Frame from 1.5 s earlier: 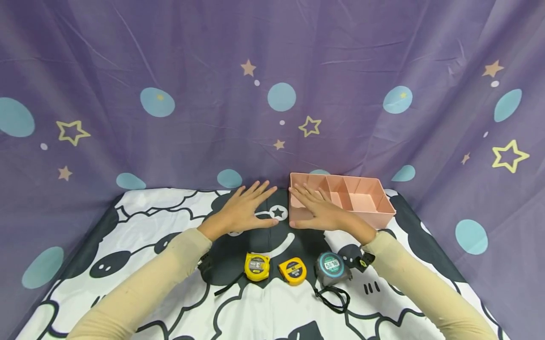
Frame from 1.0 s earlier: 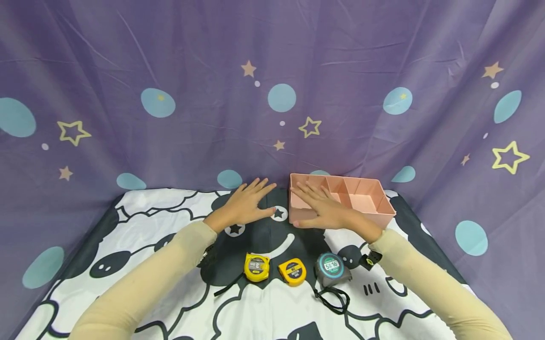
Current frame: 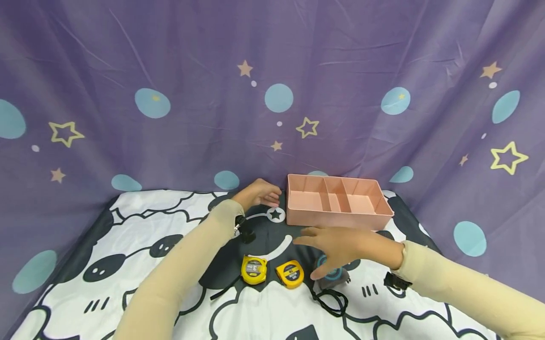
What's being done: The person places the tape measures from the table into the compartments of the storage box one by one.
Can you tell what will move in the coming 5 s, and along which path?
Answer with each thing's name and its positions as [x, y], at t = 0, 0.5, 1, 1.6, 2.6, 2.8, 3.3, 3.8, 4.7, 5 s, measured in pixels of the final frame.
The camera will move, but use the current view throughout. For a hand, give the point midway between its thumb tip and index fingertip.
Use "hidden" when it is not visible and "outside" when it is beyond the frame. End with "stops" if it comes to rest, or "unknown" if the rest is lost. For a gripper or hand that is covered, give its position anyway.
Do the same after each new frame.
pink storage box with compartments: [338, 202] [338, 202] [338, 201] [328, 201] [290, 204] [291, 204] [290, 202] stops
teal and gray tape measure: [330, 274] [327, 271] [326, 273] [326, 275] [326, 274] [326, 274] [322, 269] [322, 268] [320, 266] [319, 264]
left hand: [274, 194] [281, 193] [283, 193] [270, 189] [235, 196] [235, 197] [237, 193] stops
right hand: [296, 260] [313, 278] [316, 282] [316, 283] [315, 283] [315, 282] [314, 277] [313, 276] stops

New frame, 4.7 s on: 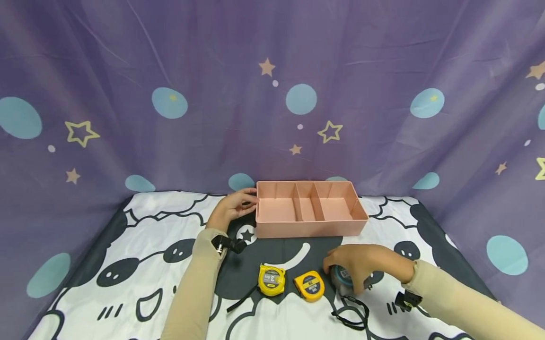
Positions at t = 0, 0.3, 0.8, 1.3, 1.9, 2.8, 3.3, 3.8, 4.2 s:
teal and gray tape measure: [343, 279] [343, 277] [341, 277] [341, 269] [340, 248] [335, 219] [329, 201] [319, 179] [313, 168]
right hand: [336, 286] [336, 284] [336, 286] [333, 277] [331, 252] [323, 225] [318, 207] [310, 184] [304, 172]

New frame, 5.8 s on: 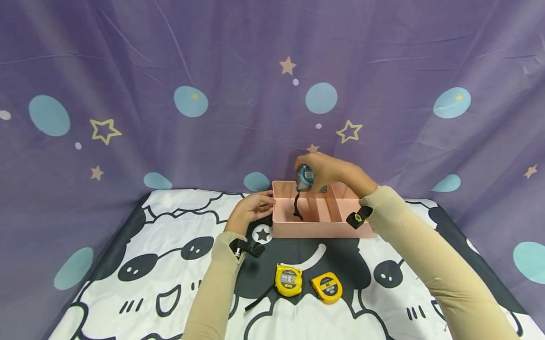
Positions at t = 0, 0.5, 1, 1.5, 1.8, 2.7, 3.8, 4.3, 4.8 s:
teal and gray tape measure: [307, 178] [300, 183] [299, 185] [295, 188] [295, 190] [297, 191] [294, 193] [290, 194] [288, 196]
right hand: [296, 182] [292, 186] [291, 188] [287, 193] [287, 194] [290, 194] [286, 199] stops

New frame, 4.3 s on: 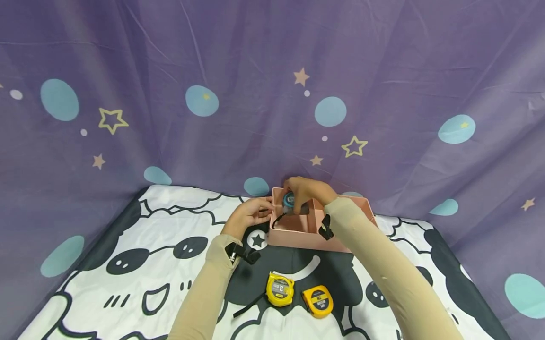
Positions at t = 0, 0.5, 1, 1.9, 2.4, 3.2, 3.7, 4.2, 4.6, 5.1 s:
teal and gray tape measure: [290, 202] [289, 204] [288, 205] [284, 209] [285, 212] stops
right hand: [284, 206] [285, 209] [282, 209] [278, 210] stops

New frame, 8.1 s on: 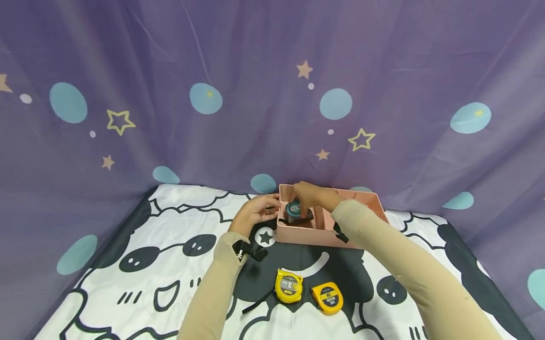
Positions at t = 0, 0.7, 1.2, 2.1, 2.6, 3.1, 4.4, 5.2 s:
right hand: [289, 211] [289, 210] [288, 211] [288, 209] [288, 209] [288, 208] [283, 236] [274, 290]

